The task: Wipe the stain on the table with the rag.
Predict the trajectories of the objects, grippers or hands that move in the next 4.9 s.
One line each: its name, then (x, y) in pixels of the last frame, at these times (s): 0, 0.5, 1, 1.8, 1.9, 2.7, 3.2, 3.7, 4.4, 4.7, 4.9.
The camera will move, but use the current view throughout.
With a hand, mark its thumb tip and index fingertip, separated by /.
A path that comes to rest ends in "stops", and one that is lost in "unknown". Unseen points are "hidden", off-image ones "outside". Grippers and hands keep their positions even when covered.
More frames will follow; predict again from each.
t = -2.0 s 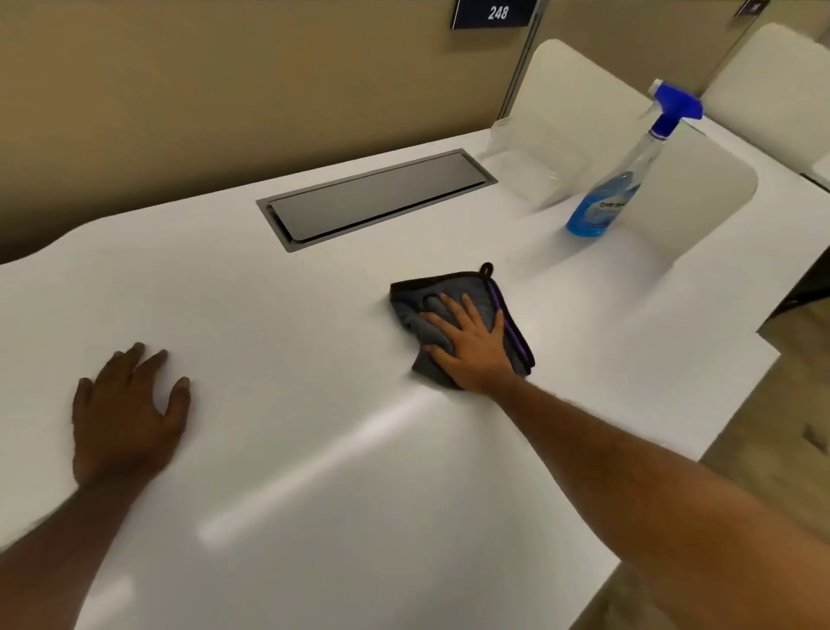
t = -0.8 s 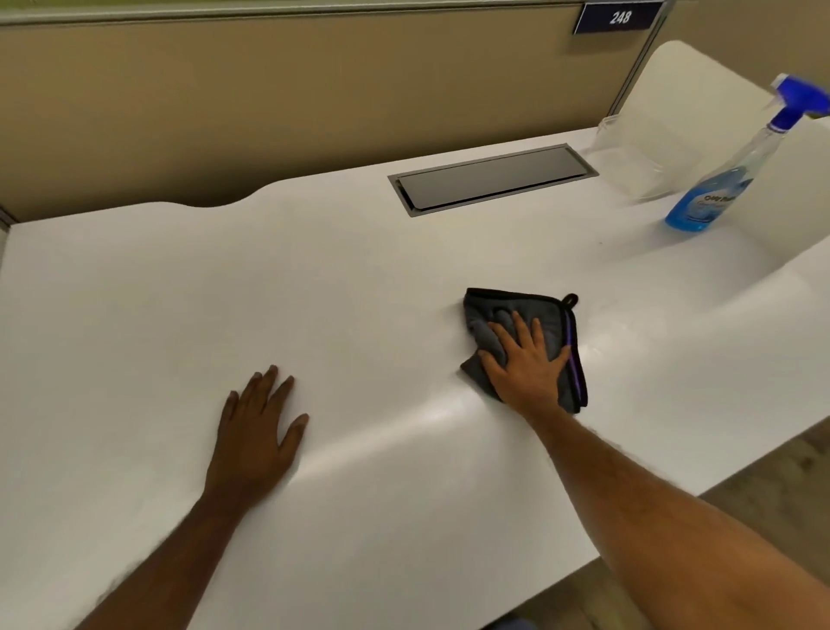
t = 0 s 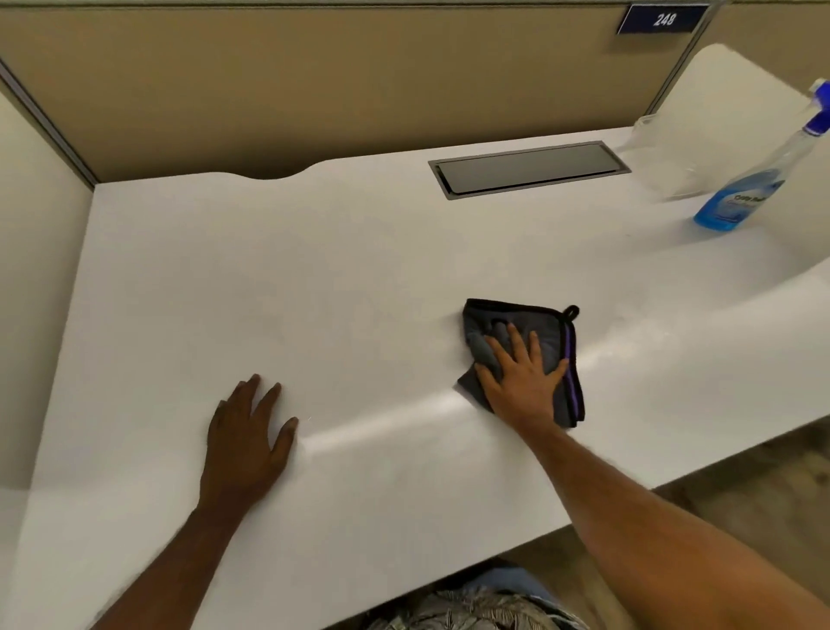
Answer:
dark gray rag with purple trim: (521, 360) (434, 435) (588, 379) (301, 454) (285, 449) (249, 307) (258, 254) (372, 243) (373, 326) (395, 345) (394, 351)
left hand: (291, 421)/(275, 391) (305, 428)/(281, 402) (324, 455)/(295, 424) (177, 460)/(157, 434) (172, 451)/(155, 427) (182, 354)/(175, 334) (200, 310)/(190, 293) (202, 313)/(189, 297) (248, 336)/(236, 326) (268, 366)/(251, 355) (295, 376)/(278, 365)
right hand: (479, 363)/(489, 337) (414, 478)/(402, 433) (542, 385)/(550, 353) (253, 510)/(257, 457) (233, 503)/(241, 450) (205, 333)/(216, 300) (221, 268)/(227, 243) (337, 245)/(349, 226) (342, 352)/(339, 320) (348, 377)/(361, 330) (346, 385)/(361, 335)

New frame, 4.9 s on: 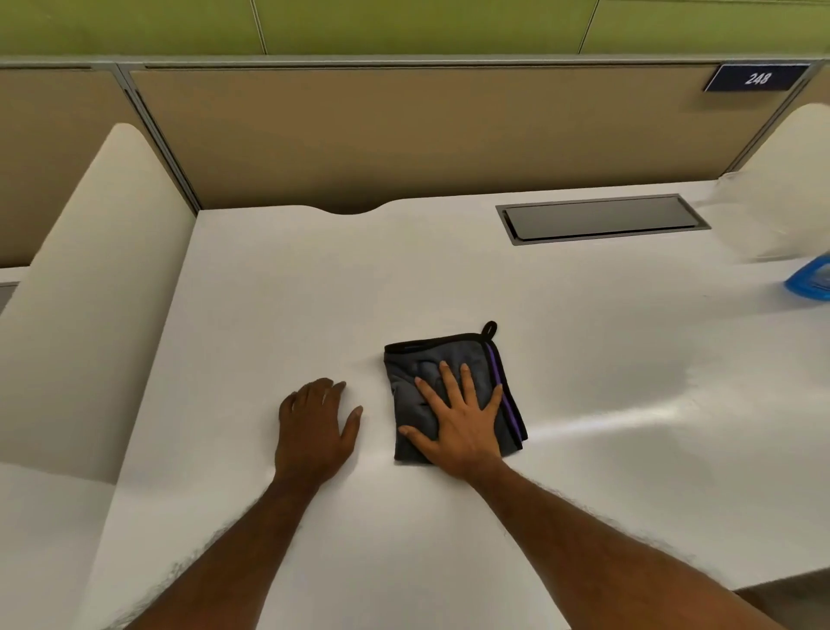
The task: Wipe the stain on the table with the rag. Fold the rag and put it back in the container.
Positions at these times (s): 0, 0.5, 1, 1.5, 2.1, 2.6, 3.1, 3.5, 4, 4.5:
dark gray rag with purple trim: (453, 396) (448, 400) (451, 399) (458, 379) (487, 353) (543, 361) (734, 365) outside (796, 273) outside
left hand: (355, 410)/(339, 395) (406, 402)/(384, 394) (416, 396)/(394, 395) (412, 391)/(398, 355) (432, 379)/(424, 353) (475, 364)/(473, 336) (670, 359)/(652, 329) (806, 330)/(786, 308) (746, 273)/(749, 251) (826, 173)/outside
right hand: (403, 426)/(421, 375) (486, 395)/(506, 372) (478, 386)/(506, 375) (508, 372)/(514, 369) (552, 351)/(563, 331) (620, 353)/(648, 345) (803, 361)/(821, 326) outside outside outside

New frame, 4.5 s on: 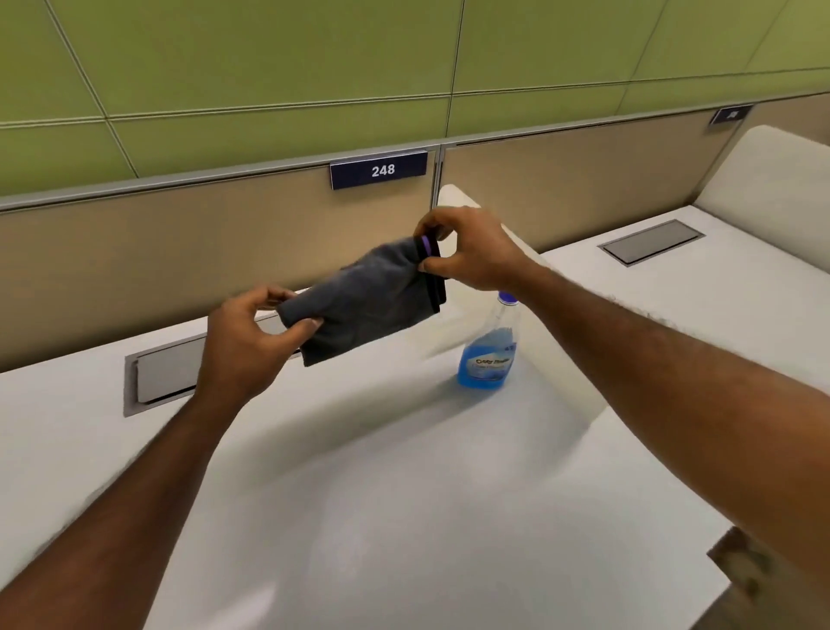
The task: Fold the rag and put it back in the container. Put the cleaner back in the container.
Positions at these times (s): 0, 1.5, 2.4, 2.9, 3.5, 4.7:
dark gray rag with purple trim: (366, 300) (447, 310) (448, 302) stops
blue cleaner spray bottle: (493, 343) (493, 343) (493, 343) (494, 335) (499, 305) (422, 259)
left hand: (318, 322)/(305, 309) (435, 282)/(411, 283) (421, 299)/(404, 286) (401, 358)/(378, 339) (426, 336)/(396, 326) (436, 322)/(407, 301)
right hand: (421, 267)/(419, 242) (456, 278)/(454, 273) (481, 257)/(474, 252) (502, 345)/(502, 305) (493, 292)/(496, 280) (416, 250)/(415, 239)

